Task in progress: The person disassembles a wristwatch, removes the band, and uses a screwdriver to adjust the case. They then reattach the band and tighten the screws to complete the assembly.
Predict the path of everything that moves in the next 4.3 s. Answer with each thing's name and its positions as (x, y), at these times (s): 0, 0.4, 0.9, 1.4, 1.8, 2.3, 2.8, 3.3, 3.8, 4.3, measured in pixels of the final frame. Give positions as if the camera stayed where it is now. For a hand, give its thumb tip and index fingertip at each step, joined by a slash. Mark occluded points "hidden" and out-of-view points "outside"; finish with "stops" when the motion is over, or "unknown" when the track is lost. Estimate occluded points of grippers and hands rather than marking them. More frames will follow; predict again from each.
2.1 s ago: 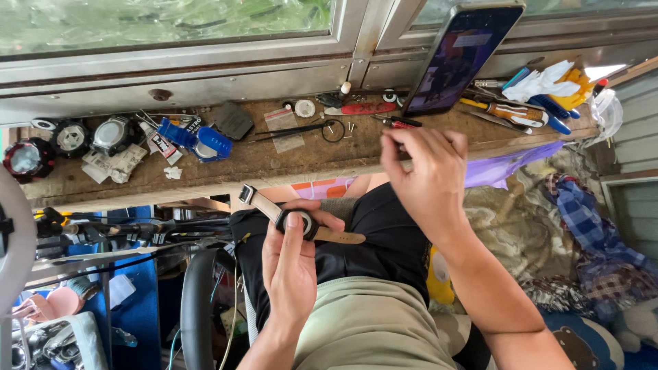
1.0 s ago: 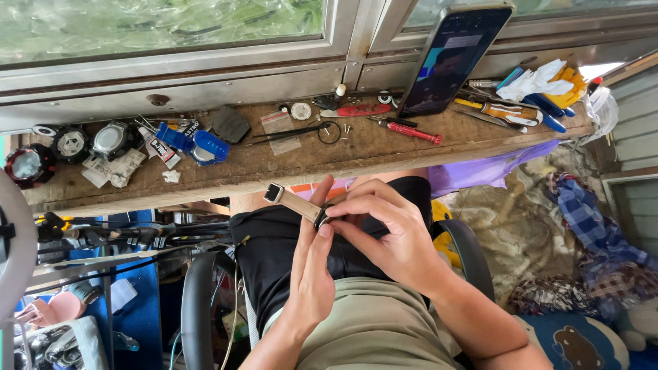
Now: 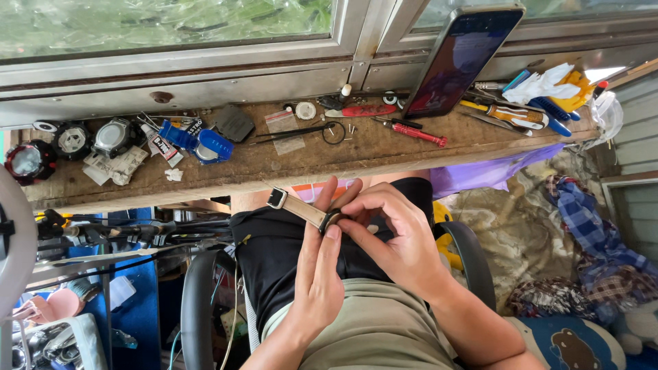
black wristwatch with tan-lined strap: (330, 221) (338, 226) (347, 226) (345, 227) (345, 229) (345, 224) (345, 224) (347, 222) (350, 221) (351, 226)
left hand: (333, 230)/(332, 184) (338, 236)/(330, 182) (341, 235)/(361, 202) (343, 236)/(361, 202) (342, 226)/(359, 217) (351, 234)/(367, 204) (346, 230)/(364, 202) (349, 224)/(362, 213) (346, 231)/(359, 197) (362, 240)/(362, 195)
right hand: (343, 222)/(346, 213) (351, 228)/(351, 216) (361, 230)/(355, 222) (349, 240)/(350, 228) (344, 245)/(347, 229) (359, 226)/(364, 230) (354, 234)/(362, 229) (350, 239)/(360, 229) (352, 231)/(363, 226) (353, 226)/(369, 232)

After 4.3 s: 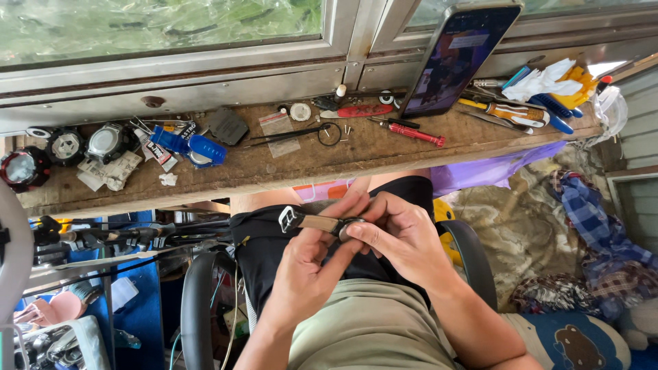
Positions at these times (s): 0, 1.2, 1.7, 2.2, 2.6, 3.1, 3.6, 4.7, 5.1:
black wristwatch with tan-lined strap: (349, 228) (338, 222) (340, 221) (339, 221) (343, 221) (346, 224) (327, 231) (331, 221) (332, 214)
left hand: (359, 242)/(359, 196) (345, 230)/(356, 203) (342, 224)/(356, 200) (347, 227)/(356, 202) (345, 225)/(361, 201) (350, 231)/(366, 206) (361, 226)/(353, 225) (357, 217)/(359, 207) (333, 210)/(351, 204)
right hand: (350, 228)/(367, 233) (355, 223)/(352, 225) (356, 229)/(352, 223) (347, 233)/(345, 220) (347, 234)/(351, 223) (342, 238)/(343, 217) (338, 244)/(326, 211) (335, 234)/(335, 216) (345, 229)/(334, 215)

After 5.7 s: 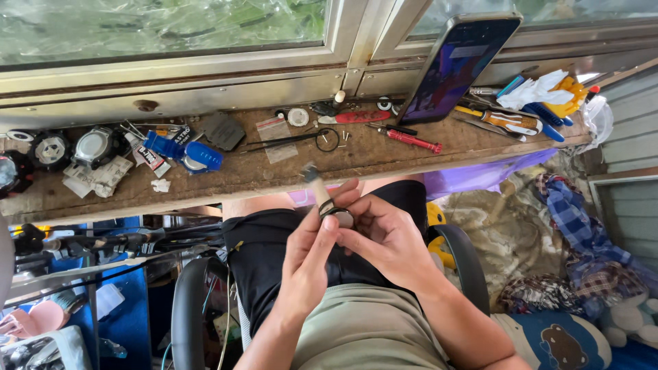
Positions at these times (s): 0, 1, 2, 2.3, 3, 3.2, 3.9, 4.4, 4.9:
black wristwatch with tan-lined strap: (336, 216) (293, 226) (303, 220) (314, 224) (316, 236) (314, 234) (309, 236) (317, 230) (318, 234)
metal watch case tool: hidden hidden (627, 91) (461, 199) (341, 229) (339, 227) (341, 226) (344, 227) (351, 230)
left hand: (331, 219)/(356, 194) (290, 230)/(296, 185) (283, 232)/(310, 184) (299, 232)/(343, 225) (292, 239)/(343, 225) (293, 240)/(340, 225) (292, 246)/(339, 239) (300, 248)/(331, 196) (311, 257)/(335, 200)
right hand: (335, 233)/(342, 223) (500, 106)/(498, 103) (605, 122)/(619, 121) (472, 211)/(445, 207) (365, 234)/(354, 260) (363, 232)/(353, 259) (362, 233)/(353, 257) (365, 238)/(371, 258) (370, 242)/(376, 262)

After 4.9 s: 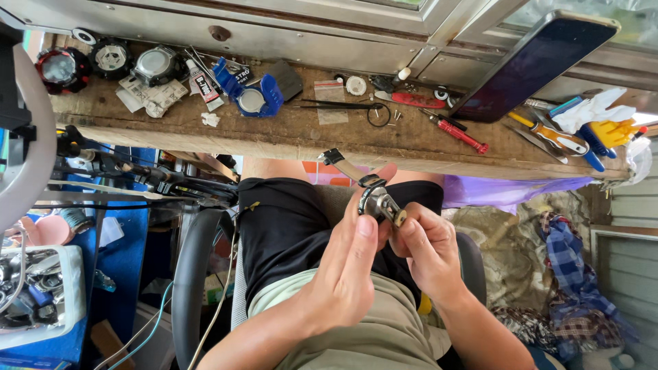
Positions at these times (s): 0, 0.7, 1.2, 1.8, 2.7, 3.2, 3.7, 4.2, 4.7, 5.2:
black wristwatch with tan-lined strap: (371, 197) (358, 197) (359, 201) (353, 198) (352, 200) (352, 202) (357, 200) (360, 204) stops
metal watch case tool: (389, 208) (390, 210) (379, 209) (376, 206) (374, 203) (372, 205) (370, 210) (374, 221) (374, 225) (369, 218)
left hand: (366, 215)/(390, 170) (345, 190)/(378, 179) (340, 183)/(383, 172) (332, 183)/(377, 173) (340, 173)/(395, 173) (338, 176)/(392, 175) (344, 183)/(396, 189) (337, 193)/(386, 216) (338, 198)/(389, 222) (335, 198)/(389, 222)
right hand: (409, 222)/(405, 244) (414, 227)/(396, 229) (394, 223)/(384, 250) (391, 219)/(365, 238) (392, 215)/(381, 245) (389, 216)/(380, 245) (387, 223)/(365, 200) (385, 233)/(368, 197) (386, 237)/(367, 201) (381, 233)/(356, 203)

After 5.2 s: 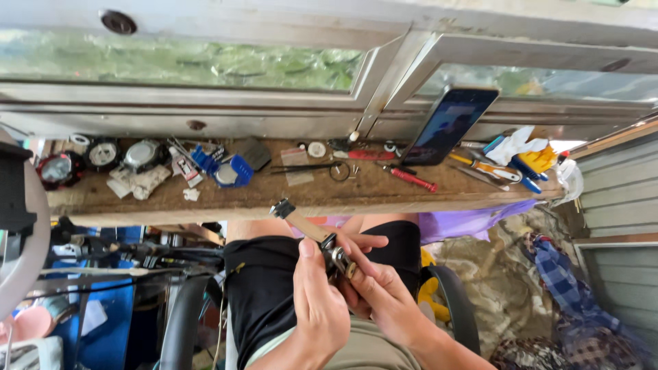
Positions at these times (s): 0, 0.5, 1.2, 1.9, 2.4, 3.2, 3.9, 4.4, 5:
black wristwatch with tan-lined strap: (329, 250) (299, 217) (330, 204) (386, 219) (371, 235) outside outside outside hidden
metal watch case tool: (342, 261) (436, 216) (470, 165) (483, 175) stops
left hand: (302, 246)/(354, 260) (309, 235)/(295, 219) (342, 206)/(340, 189) (373, 215)/(394, 194) (349, 237)/(366, 226) (333, 238)/(387, 238) (323, 213)/(369, 222) (316, 199)/(360, 208) (319, 220)/(354, 222)
right hand: (354, 273)/(330, 249) (448, 228)/(439, 215) (478, 173)/(478, 168) (397, 257)/(408, 222) (386, 252)/(396, 232) outside outside outside outside

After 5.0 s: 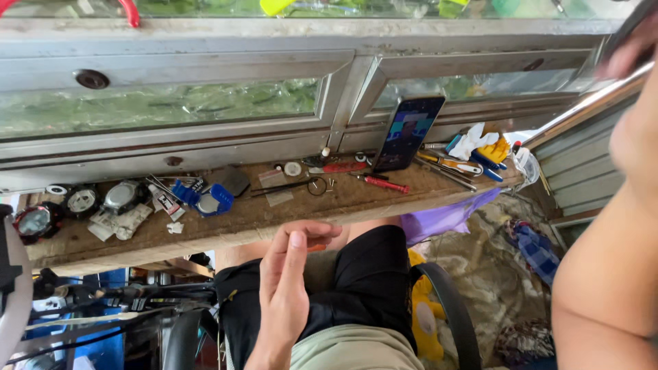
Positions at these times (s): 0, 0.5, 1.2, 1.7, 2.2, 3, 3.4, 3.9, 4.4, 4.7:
dark metal-bracelet wristwatch: (627, 36) (343, 251) (328, 228) (313, 228) (303, 222) (300, 224) stops
black tweezers: (283, 187) (283, 187) (283, 187) (283, 187) (283, 187) (283, 187) (278, 188) (321, 162) (365, 185) (378, 186)
left hand: (295, 236)/(328, 233) (326, 249)/(330, 228) (326, 239)/(326, 210) (303, 226)/(300, 204) (303, 214)/(300, 211) stops
right hand: outside/(617, 65) (354, 262)/(350, 220) (331, 233)/(321, 206) (337, 217)/(337, 198) (318, 203)/(316, 201) (357, 185)/(354, 182) (300, 184)/(296, 179) (312, 169)/(314, 157) (359, 183)/(353, 182) (365, 188)/(356, 184)

